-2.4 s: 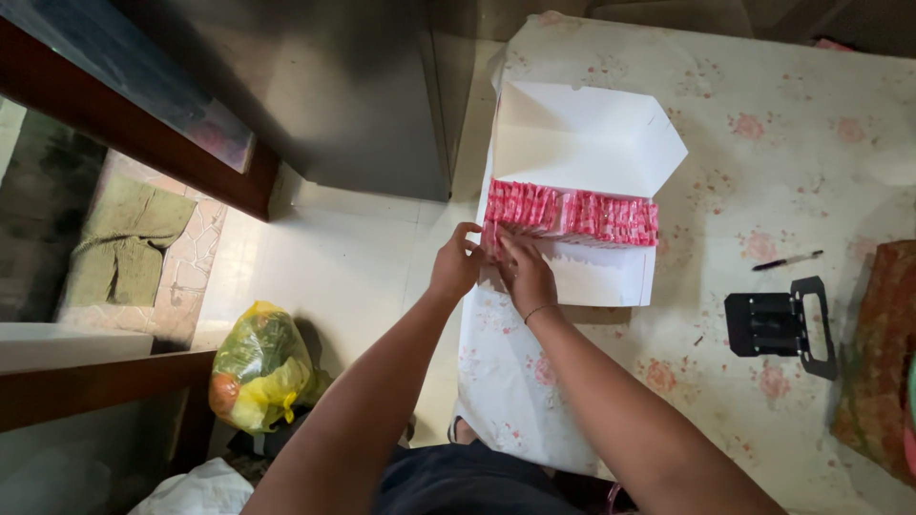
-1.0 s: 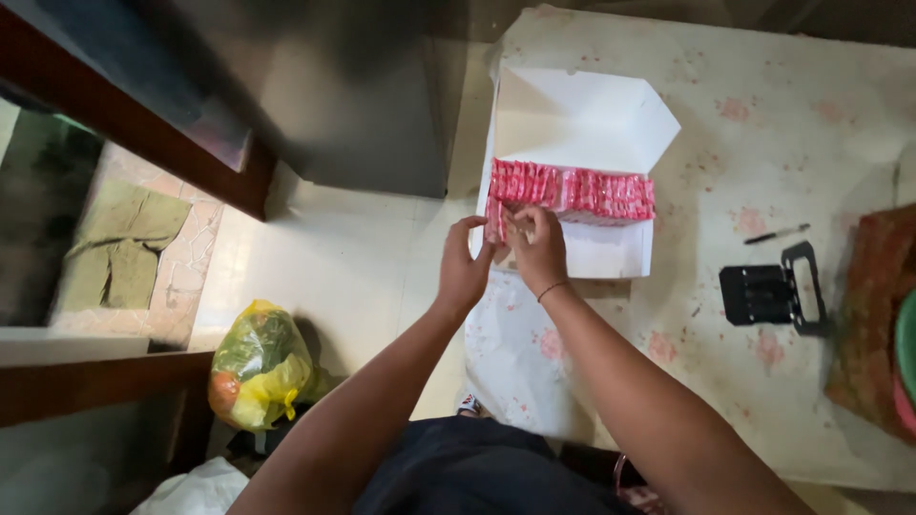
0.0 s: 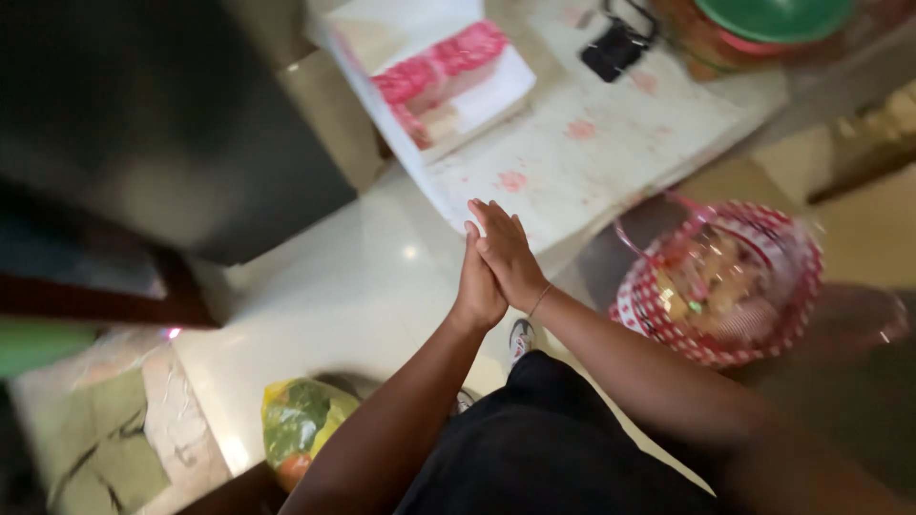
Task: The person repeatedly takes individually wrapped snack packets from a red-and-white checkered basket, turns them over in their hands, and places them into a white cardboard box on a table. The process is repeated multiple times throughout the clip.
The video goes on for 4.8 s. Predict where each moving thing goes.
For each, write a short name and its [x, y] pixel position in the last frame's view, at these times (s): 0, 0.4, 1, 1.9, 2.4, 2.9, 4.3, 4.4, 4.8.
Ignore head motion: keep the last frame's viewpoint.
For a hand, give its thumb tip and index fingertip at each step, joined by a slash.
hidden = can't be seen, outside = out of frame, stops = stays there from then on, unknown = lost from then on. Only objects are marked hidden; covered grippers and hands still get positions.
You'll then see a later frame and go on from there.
pink-and-clear snack packet: hidden hidden [701, 300] [707, 319] [669, 311] hidden hidden hidden [702, 297]
left hand: [467, 225]/[490, 204] [614, 218]/[645, 222] [693, 340]/[693, 335] [644, 352]/[643, 343] [646, 343]/[639, 335] [699, 335]/[682, 309] [668, 352]/[667, 348] [664, 355]/[659, 351] [657, 355]/[649, 352]
right hand: [478, 242]/[473, 204] [609, 290]/[635, 231] [722, 353]/[711, 344] [722, 330]/[713, 321] [715, 311]/[704, 302] [669, 314]/[681, 299] [675, 312]/[692, 284] [667, 310]/[690, 288] [693, 310]/[698, 314]

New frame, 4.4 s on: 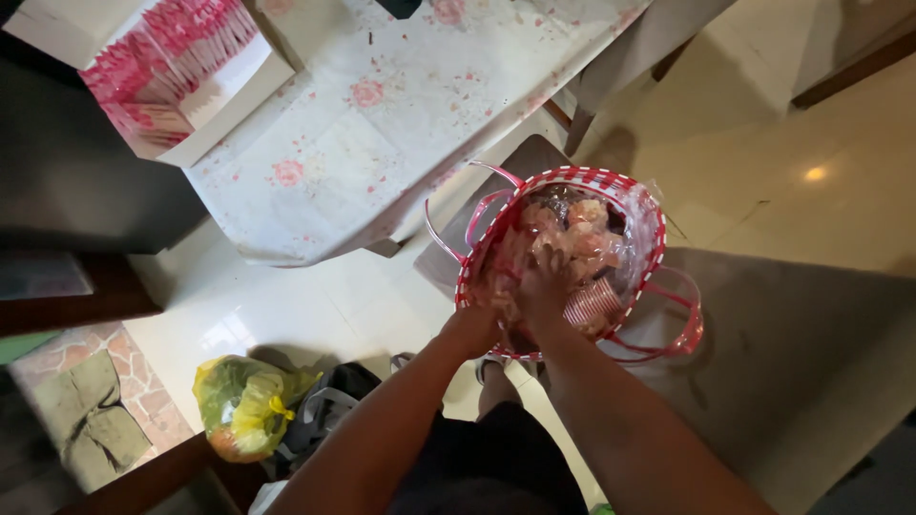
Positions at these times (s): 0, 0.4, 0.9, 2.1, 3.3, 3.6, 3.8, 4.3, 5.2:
pink-and-clear snack packet: hidden [518, 268] [525, 257] [150, 361] [98, 341] [86, 299] [69, 286] [62, 295] [40, 347]
left hand: [494, 333]/[496, 326] [497, 330]/[495, 325] [511, 262]/[513, 263] [160, 365]/[174, 344] [77, 361]/[87, 347] [74, 319]/[95, 326] [53, 309]/[71, 314] [52, 317]/[65, 325] [64, 372]/[87, 372]
right hand: [501, 281]/[528, 252] [521, 281]/[531, 283] [547, 268]/[545, 253] [194, 344]/[153, 354] [114, 312]/[129, 306] [104, 259]/[124, 266] [98, 245]/[118, 254] [91, 255]/[115, 261] [76, 339]/[107, 338]

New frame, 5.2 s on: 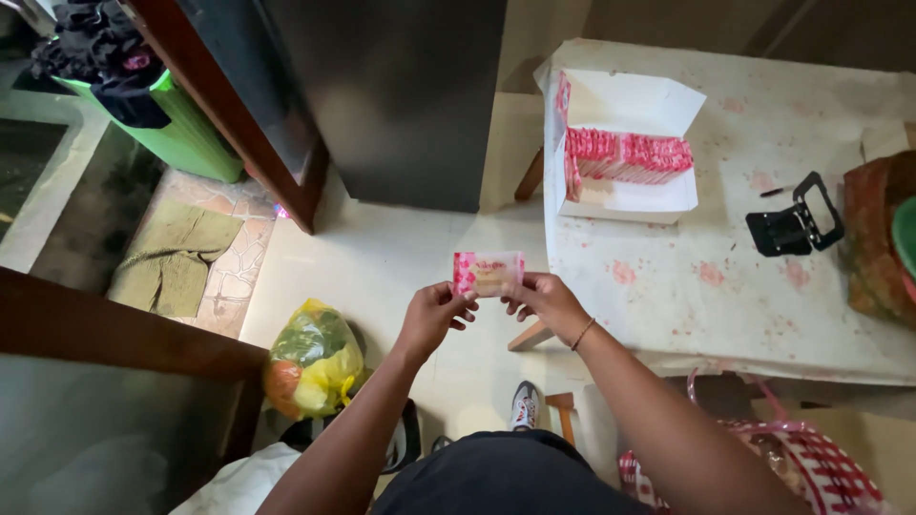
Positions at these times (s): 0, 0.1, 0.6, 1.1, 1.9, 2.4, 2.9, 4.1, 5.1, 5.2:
pink-and-clear snack packet: [488, 273] [482, 284] [460, 300] [481, 288] [554, 245] [573, 225] [577, 213] [511, 215] [456, 214] [455, 213]
left hand: [471, 294]/[471, 303] [464, 301]/[463, 311] [435, 314]/[437, 309] [458, 291]/[462, 290] [527, 241]/[532, 253] [554, 234]/[553, 235] [555, 217]/[559, 218] [502, 216]/[512, 217] [429, 201]/[429, 211] [428, 199]/[429, 208]
right hand: [507, 287]/[503, 295] [498, 299]/[495, 308] [468, 317]/[472, 326] [511, 283]/[509, 290] [581, 240]/[577, 249] [599, 223]/[588, 218] [603, 215]/[595, 212] [517, 238]/[518, 212] [487, 202]/[483, 209] [488, 202]/[483, 208]

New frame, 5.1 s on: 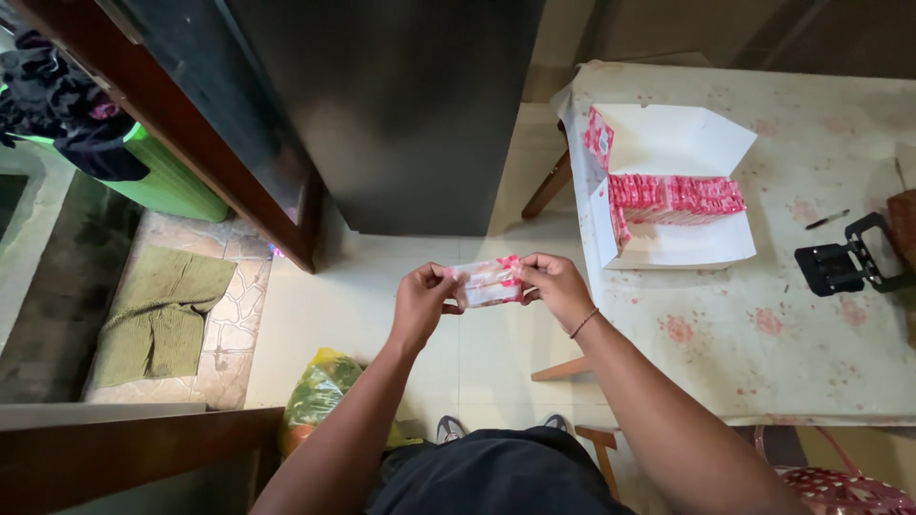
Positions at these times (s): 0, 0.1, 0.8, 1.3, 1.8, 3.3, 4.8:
pink-and-clear snack packet: [485, 283] [484, 282] [493, 289] [523, 301] [583, 289] [625, 267] [657, 273]
left hand: [456, 273]/[456, 283] [455, 271]/[455, 280] [465, 296]/[466, 307] [491, 309]/[487, 316] [550, 300]/[547, 283] [597, 282]/[593, 292] [644, 251]/[640, 249]
right hand: [518, 267]/[513, 273] [518, 267]/[513, 272] [521, 289]/[515, 289] [547, 302]/[549, 302] [625, 292]/[612, 274] [638, 271]/[630, 276] [648, 278]/[641, 273]

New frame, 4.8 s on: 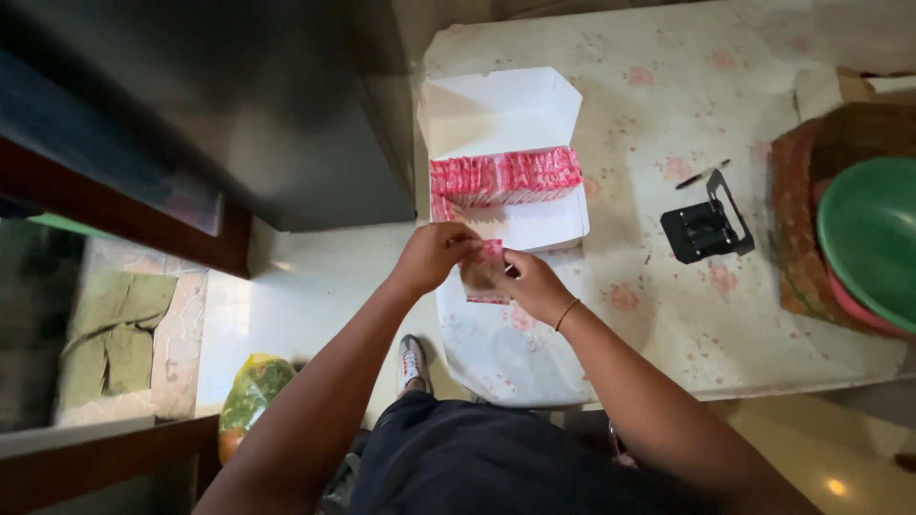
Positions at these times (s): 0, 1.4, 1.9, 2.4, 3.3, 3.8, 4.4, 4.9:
pink-and-clear snack packet: [484, 272] [471, 226] [473, 232] [469, 219] [459, 193] [459, 193] [459, 193] hidden
left hand: [477, 246]/[477, 243] [455, 224]/[447, 215] [455, 230]/[446, 220] [488, 212]/[485, 193] [454, 273]/[496, 264] [470, 331]/[512, 337] outside outside/[589, 514]
right hand: [487, 274]/[486, 266] [478, 238]/[480, 207] [476, 252]/[491, 228] [479, 214]/[475, 197] [469, 271]/[483, 235] [432, 408]/[462, 355] outside [588, 505]/[589, 475]

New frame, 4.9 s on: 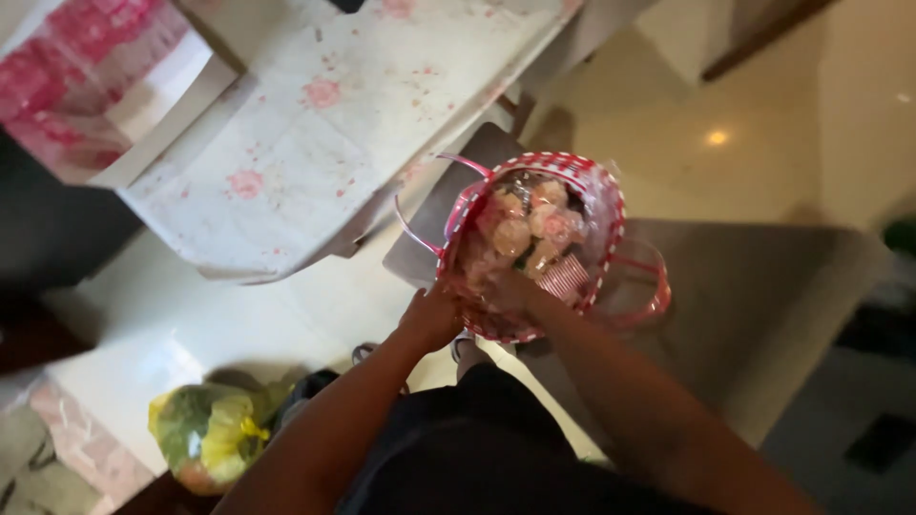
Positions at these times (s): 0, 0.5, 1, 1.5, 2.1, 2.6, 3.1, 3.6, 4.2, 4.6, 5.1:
pink-and-clear snack packet: hidden hidden [473, 283] [489, 280] [471, 259] [268, 290] [103, 366] [82, 392] [85, 331] [106, 266] [85, 213]
left hand: [458, 321]/[472, 311] [460, 324]/[478, 319] [474, 320]/[460, 310] [476, 314]/[480, 300] [452, 264]/[449, 265] [238, 304]/[267, 299] [105, 385]/[115, 370] [77, 405]/[101, 391] [86, 347]/[107, 335] [88, 281]/[104, 275] [75, 246]/[97, 242]
right hand: [486, 303]/[476, 280] [482, 237]/[469, 233] [496, 278]/[487, 269] [495, 283]/[499, 270] [473, 264]/[474, 255] [285, 295]/[272, 291] [132, 365]/[154, 358] [78, 394]/[101, 395] [74, 323]/[86, 326] [103, 255]/[114, 252] [100, 216]/[108, 206]

